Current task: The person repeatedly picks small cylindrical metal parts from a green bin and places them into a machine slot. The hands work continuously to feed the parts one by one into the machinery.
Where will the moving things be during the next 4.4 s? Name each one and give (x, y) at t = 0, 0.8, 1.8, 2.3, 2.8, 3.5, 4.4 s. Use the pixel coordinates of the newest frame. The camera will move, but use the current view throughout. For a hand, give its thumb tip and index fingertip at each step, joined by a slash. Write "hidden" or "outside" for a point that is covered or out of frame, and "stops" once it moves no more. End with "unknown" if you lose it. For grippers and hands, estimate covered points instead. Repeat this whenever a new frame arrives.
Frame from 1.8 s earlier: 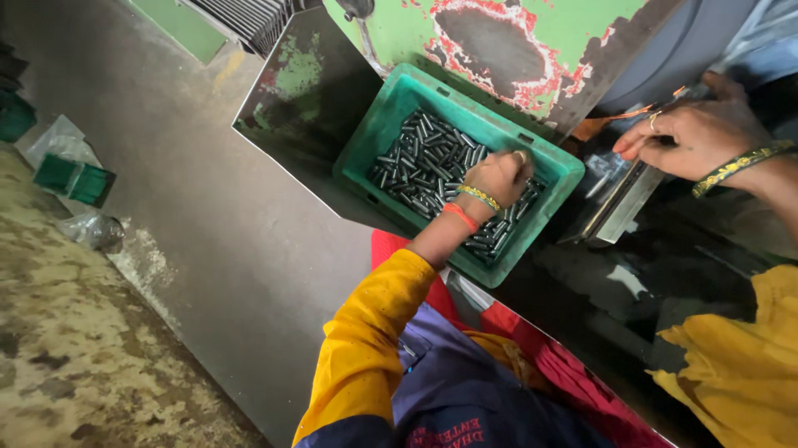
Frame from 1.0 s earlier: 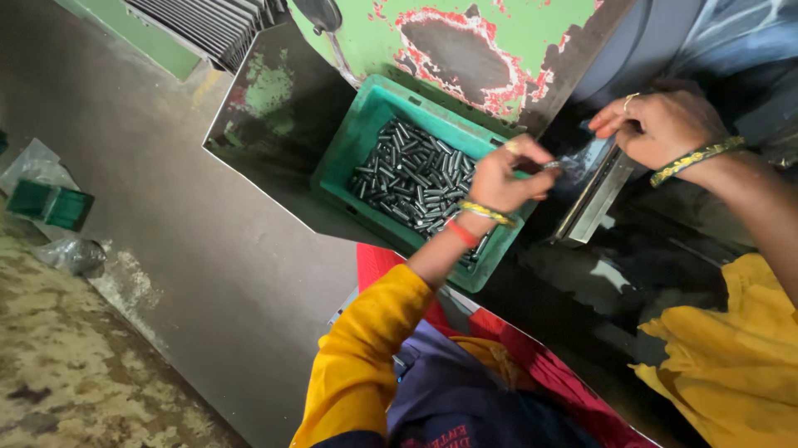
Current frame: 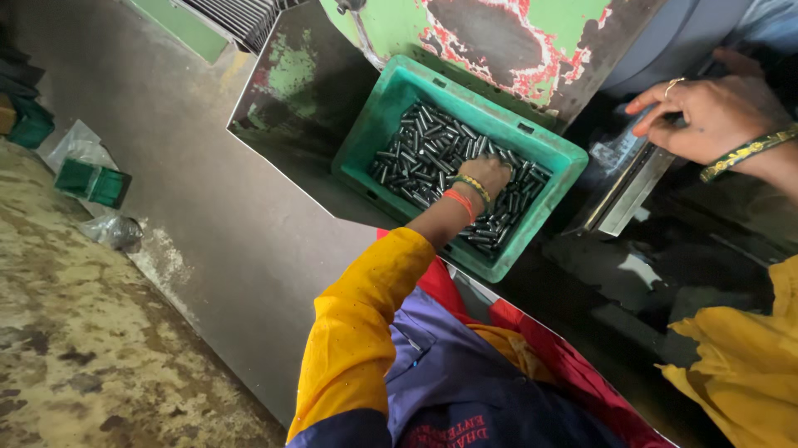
left hand: (497, 176)/(500, 174) (580, 142)/(593, 124) (551, 159)/(553, 149) (613, 147)/(621, 134) (491, 204)/(492, 188) (630, 157)/(630, 141) (512, 195)/(516, 184)
right hand: (650, 133)/(638, 120) (649, 147)/(634, 109) (640, 118)/(627, 122) (617, 128)/(602, 115) (648, 151)/(624, 127) (661, 119)/(643, 108) (678, 136)/(648, 105)

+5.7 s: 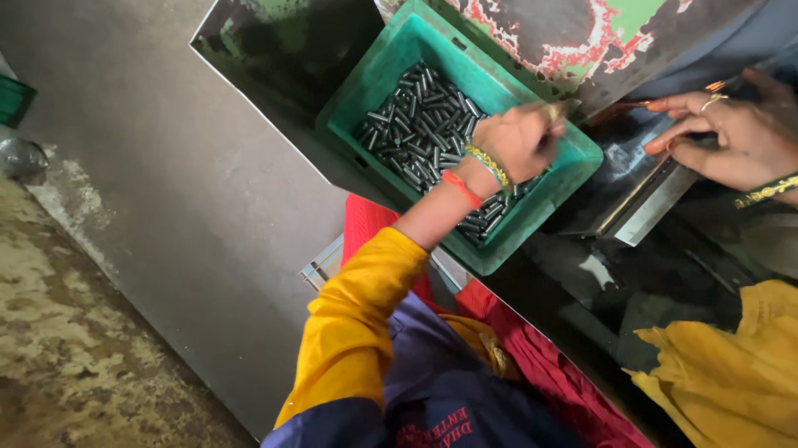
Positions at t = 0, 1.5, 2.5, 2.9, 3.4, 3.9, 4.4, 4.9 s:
small steel pin: hidden hidden hidden hidden hidden (585, 139) (643, 132) hidden
left hand: (543, 149)/(552, 132) (534, 147)/(544, 140) (621, 167)/(623, 150) (599, 144)/(627, 125) (501, 180)/(513, 171) (564, 154)/(572, 139) (618, 136)/(638, 123) (494, 190)/(500, 175)
right hand: (672, 150)/(655, 108) (667, 150)/(653, 118) (697, 102)/(667, 90) (655, 155)/(648, 131) (672, 141)/(656, 110) (678, 131)/(660, 132) (656, 152)/(652, 105) (665, 146)/(652, 113)

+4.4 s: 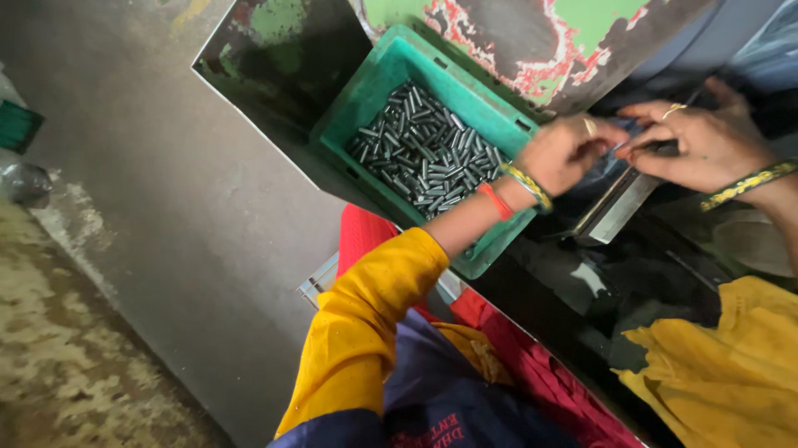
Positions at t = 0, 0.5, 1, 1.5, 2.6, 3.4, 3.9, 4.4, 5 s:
small steel pin: hidden hidden hidden hidden (560, 170) (611, 145) hidden hidden hidden
left hand: (597, 150)/(614, 137) (484, 203)/(489, 188) (554, 181)/(561, 160) (573, 155)/(583, 140) (560, 154)/(566, 145) (595, 154)/(598, 136) (592, 144)/(606, 110) (450, 205)/(451, 174) (443, 221)/(463, 201)
right hand: (633, 165)/(628, 121) (642, 159)/(629, 128) (653, 139)/(638, 134) (634, 164)/(622, 127) (646, 136)/(638, 138) (662, 122)/(648, 98) (631, 142)/(622, 134) (632, 127)/(619, 113) (633, 130)/(616, 104)

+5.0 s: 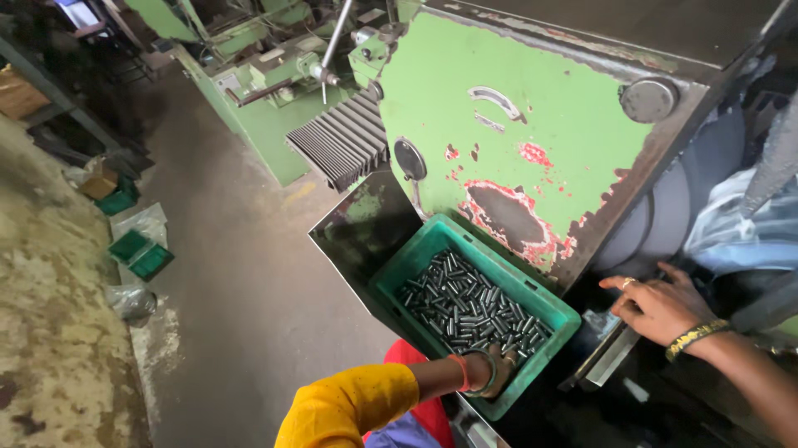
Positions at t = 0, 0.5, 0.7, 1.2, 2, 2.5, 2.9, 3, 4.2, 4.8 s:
handful of steel pins: hidden (494, 347) (492, 307) (573, 329) (590, 323) (594, 331) (597, 341) (600, 340) (577, 332) (599, 338)
left hand: (472, 380)/(491, 363) (499, 367)/(507, 354) (494, 300)/(502, 296) (578, 332)/(582, 323) (610, 333)/(611, 324) (603, 317)/(612, 319) (591, 344)/(596, 335) (595, 347)/(598, 337) (588, 340)/(589, 325) (601, 346)/(603, 333)
right hand: (621, 308)/(603, 286) (623, 308)/(604, 285) (624, 306)/(604, 283) (627, 302)/(611, 282) (622, 302)/(608, 288) (617, 328)/(610, 309) (624, 317)/(609, 305) (625, 315)/(608, 303) stops

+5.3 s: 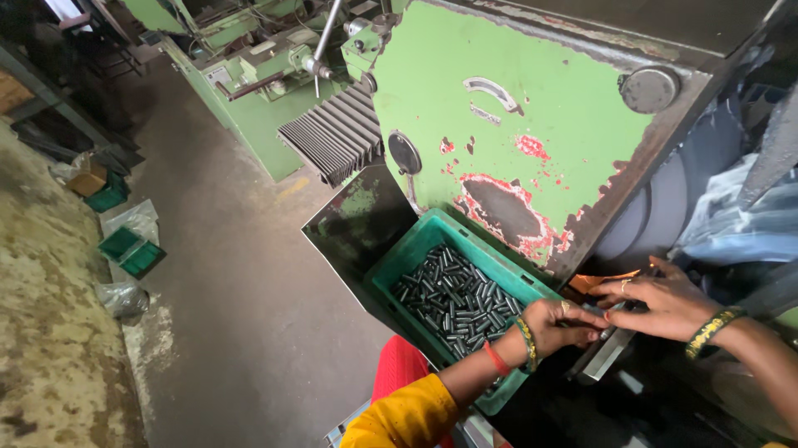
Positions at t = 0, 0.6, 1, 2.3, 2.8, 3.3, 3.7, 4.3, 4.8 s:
handful of steel pins: hidden hidden hidden (493, 287) (555, 307) (590, 317) (585, 314) (596, 302) (595, 305)
left hand: (597, 337)/(602, 327) (510, 300)/(502, 292) (502, 317)/(469, 266) (492, 274)/(498, 281) (559, 304)/(564, 306) (606, 322)/(597, 325) (594, 328)/(595, 317) (606, 312)/(612, 303) (601, 311)/(610, 303)
right hand: (613, 322)/(597, 290) (615, 320)/(603, 302) (616, 313)/(611, 302) (618, 307)/(611, 296) (618, 309)/(613, 301) (622, 302)/(607, 297) (621, 299)/(602, 288) (611, 307)/(594, 282) (608, 318)/(598, 289)

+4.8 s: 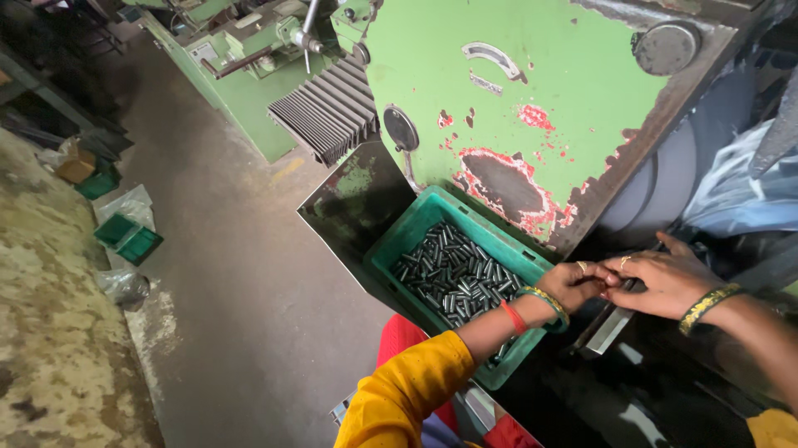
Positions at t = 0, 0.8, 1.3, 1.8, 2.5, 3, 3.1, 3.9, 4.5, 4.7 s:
handful of steel pins: (598, 284) (601, 296) (600, 303) (599, 297) (598, 289) (599, 307) (608, 306) hidden hidden hidden
left hand: (605, 290)/(614, 282) (589, 293)/(598, 277) (591, 304)/(603, 295) (600, 296)/(612, 287) (589, 293)/(598, 278) (595, 316)/(603, 301) (599, 311)/(604, 296) (508, 305)/(493, 271) (481, 293)/(482, 276) (483, 303)/(487, 286)
right hand: (613, 298)/(602, 268) (628, 275)/(610, 260) (626, 275)/(611, 259) (610, 301)/(602, 271) (619, 294)/(613, 280) (625, 277)/(603, 265) (625, 275)/(603, 263) (621, 291)/(602, 273) (622, 285)/(614, 277) (620, 284)/(607, 270)

